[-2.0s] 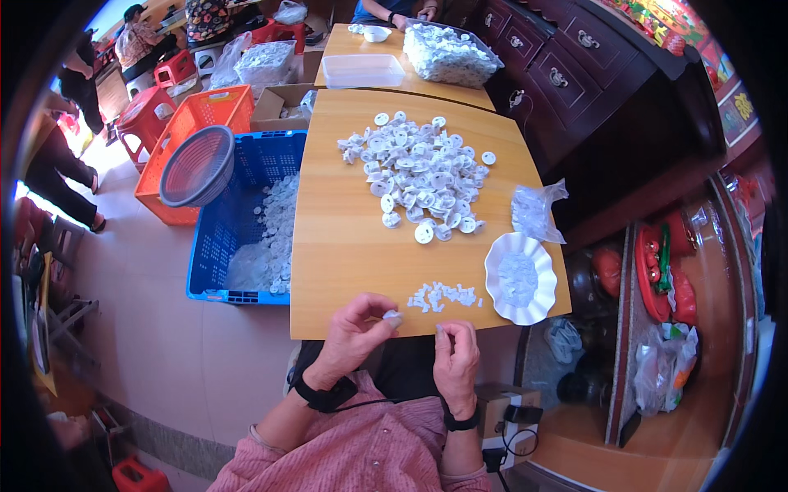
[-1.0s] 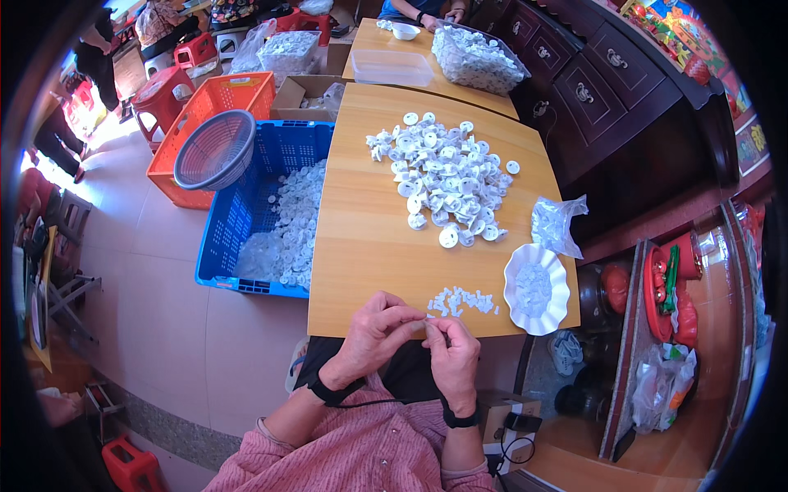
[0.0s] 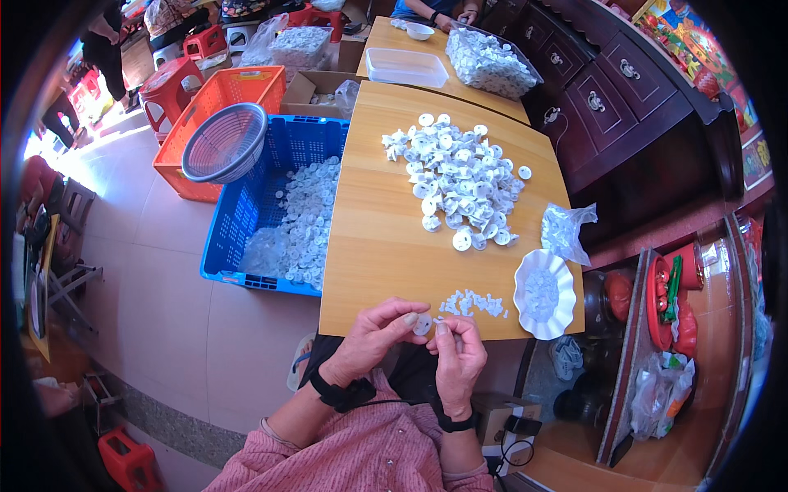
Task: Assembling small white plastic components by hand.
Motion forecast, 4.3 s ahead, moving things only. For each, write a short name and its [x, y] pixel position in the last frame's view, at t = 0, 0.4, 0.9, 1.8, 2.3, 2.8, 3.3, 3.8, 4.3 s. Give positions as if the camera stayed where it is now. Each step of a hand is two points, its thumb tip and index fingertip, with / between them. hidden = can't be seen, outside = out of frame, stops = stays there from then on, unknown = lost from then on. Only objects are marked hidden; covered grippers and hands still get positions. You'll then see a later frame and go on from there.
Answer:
white round plastic disc: [422, 323] [420, 323] [421, 325] [414, 329] [411, 326] [409, 328] [408, 329] [394, 322] [288, 247]
left hand: [413, 319]/[424, 311] [407, 322]/[422, 305] [412, 331]/[423, 310] [413, 340]/[423, 317] [408, 336]/[418, 316] [409, 337]/[418, 318] [406, 338]/[417, 320] [387, 327]/[398, 308] [280, 246]/[286, 240]
right hand: [442, 326]/[441, 326] [433, 330]/[438, 329] [432, 331]/[438, 331] [425, 334]/[432, 334] [421, 335]/[428, 334] [418, 332]/[426, 333] [419, 332]/[423, 335] [419, 323]/[418, 326] [451, 329]/[451, 334]

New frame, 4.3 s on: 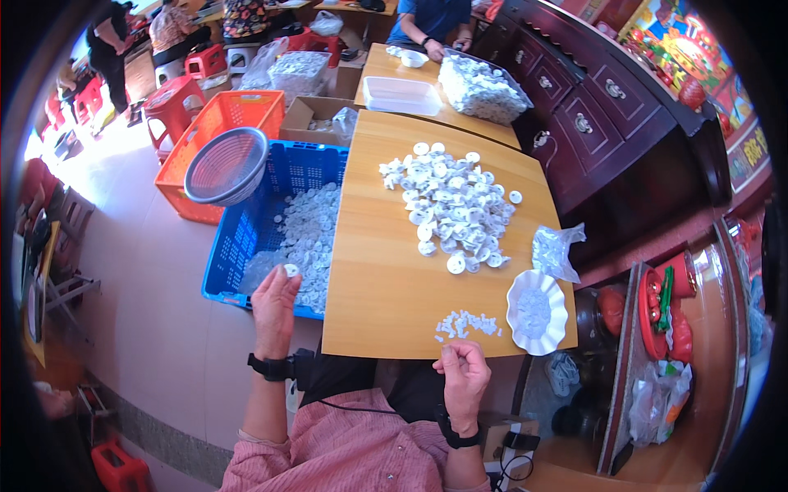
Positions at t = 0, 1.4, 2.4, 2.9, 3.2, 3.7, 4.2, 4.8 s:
white round plastic disc: [456, 263] [415, 312] [406, 325] [407, 325] [405, 327] [407, 338] hidden hidden
left hand: [284, 269]/[289, 264] [403, 315]/[412, 296] [397, 325]/[406, 310] [397, 326]/[406, 313] [395, 328]/[405, 315] [408, 336]/[417, 324] [420, 348]/[421, 343] [415, 342]/[415, 340]
right hand: [448, 347]/[448, 352] [438, 324]/[433, 321] [444, 363]/[445, 352] [453, 352]/[458, 356] [450, 347]/[451, 346] [439, 348]/[438, 343] [428, 353]/[429, 349] [431, 349]/[432, 348]

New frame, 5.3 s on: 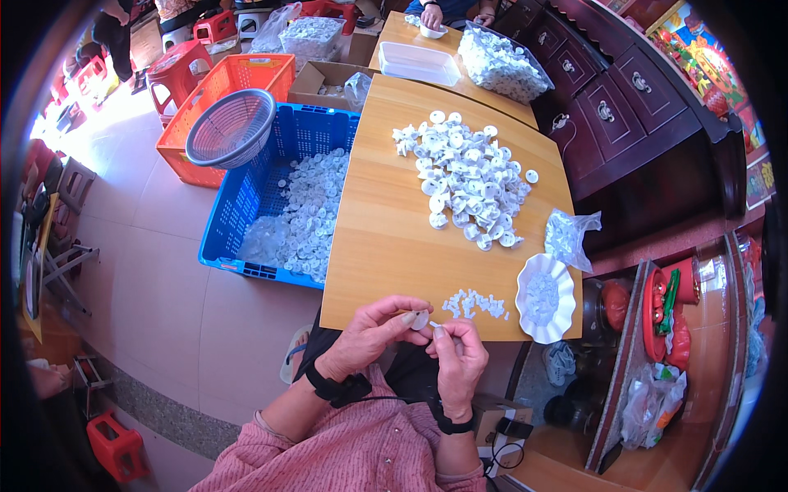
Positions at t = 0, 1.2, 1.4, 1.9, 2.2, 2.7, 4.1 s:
left hand: [408, 314]/[425, 306] [410, 324]/[422, 305] [409, 324]/[421, 305] [409, 326]/[420, 306] [405, 324]/[418, 305] [411, 330]/[422, 311] [403, 325]/[414, 307]
right hand: [440, 330]/[440, 333] [429, 331]/[436, 332] [428, 331]/[435, 333] [427, 332]/[434, 332] [425, 332]/[432, 332] [421, 329]/[428, 330] [418, 325]/[421, 328]

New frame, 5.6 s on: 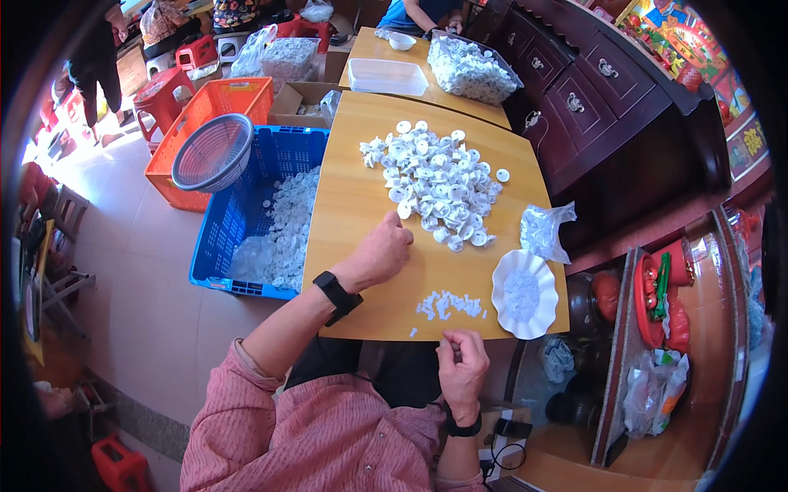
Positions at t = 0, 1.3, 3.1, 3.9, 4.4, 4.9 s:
left hand: [404, 253]/[409, 244] [360, 313]/[377, 302] [368, 328]/[386, 316] stops
right hand: [445, 341]/[449, 336] [409, 331]/[409, 323] [394, 336]/[404, 320] [390, 335]/[399, 320] [388, 333]/[394, 334] [391, 329]/[395, 332]

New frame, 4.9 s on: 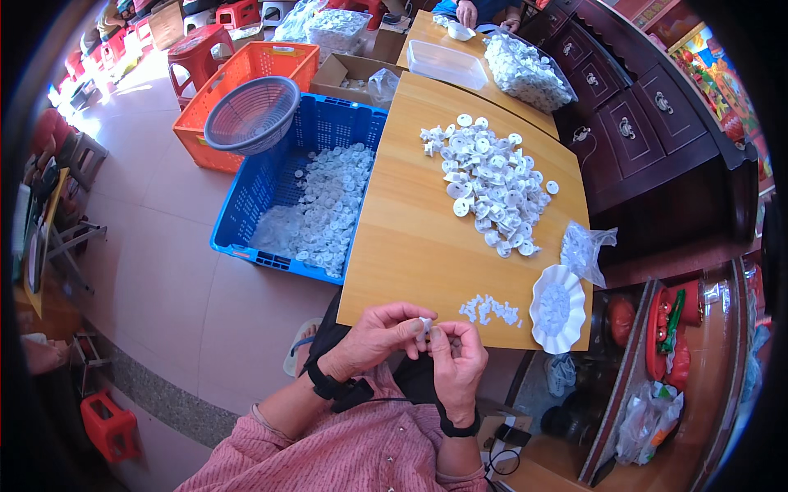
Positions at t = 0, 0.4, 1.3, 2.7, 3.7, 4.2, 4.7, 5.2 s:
white round plastic disc: [425, 327] [400, 307] hidden hidden hidden hidden hidden hidden
white round plastic disc: [462, 207] [462, 207] [462, 207] hidden [413, 313] [419, 316] [423, 325] [422, 327]
tiny white plastic pin: hidden hidden hidden [464, 328] [458, 330] [455, 333] [451, 336] [433, 330]
left hand: [418, 322]/[433, 317] [393, 299]/[408, 291] [414, 222]/[413, 220] [448, 240]/[437, 229] [405, 304]/[421, 297] [406, 315]/[421, 299] [407, 318]/[428, 309] [406, 321]/[427, 311]
right hand: [436, 328]/[439, 331] [436, 326]/[441, 328] [465, 321]/[468, 320] [473, 340]/[476, 334] [456, 346]/[462, 334] [458, 343]/[464, 345] [456, 339]/[455, 337] [436, 335]/[439, 331]

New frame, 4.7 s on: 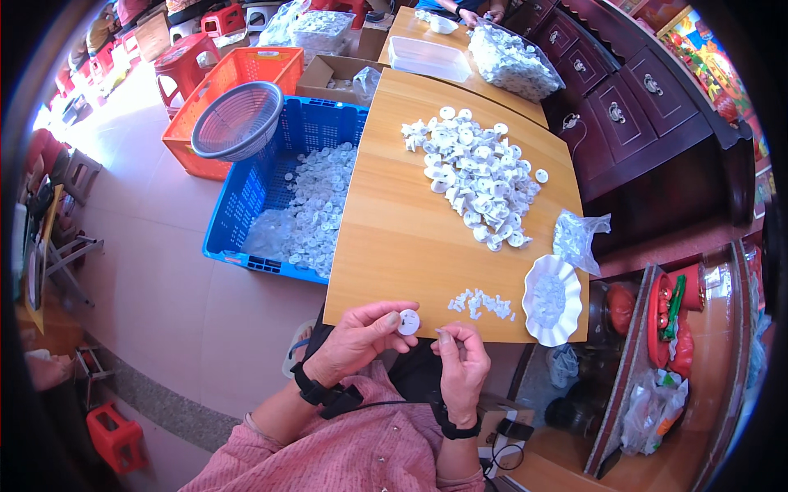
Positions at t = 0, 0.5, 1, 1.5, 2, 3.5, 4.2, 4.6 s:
tiny white plastic pin: [440, 332] [419, 327] hidden hidden hidden hidden hidden hidden
right hand: [444, 335]/[444, 333] [422, 331]/[426, 328] [422, 332]/[426, 330] [420, 332]/[425, 330] [417, 332]/[423, 332] [412, 333]/[417, 332] [413, 330]/[417, 327] [416, 331]/[414, 320]

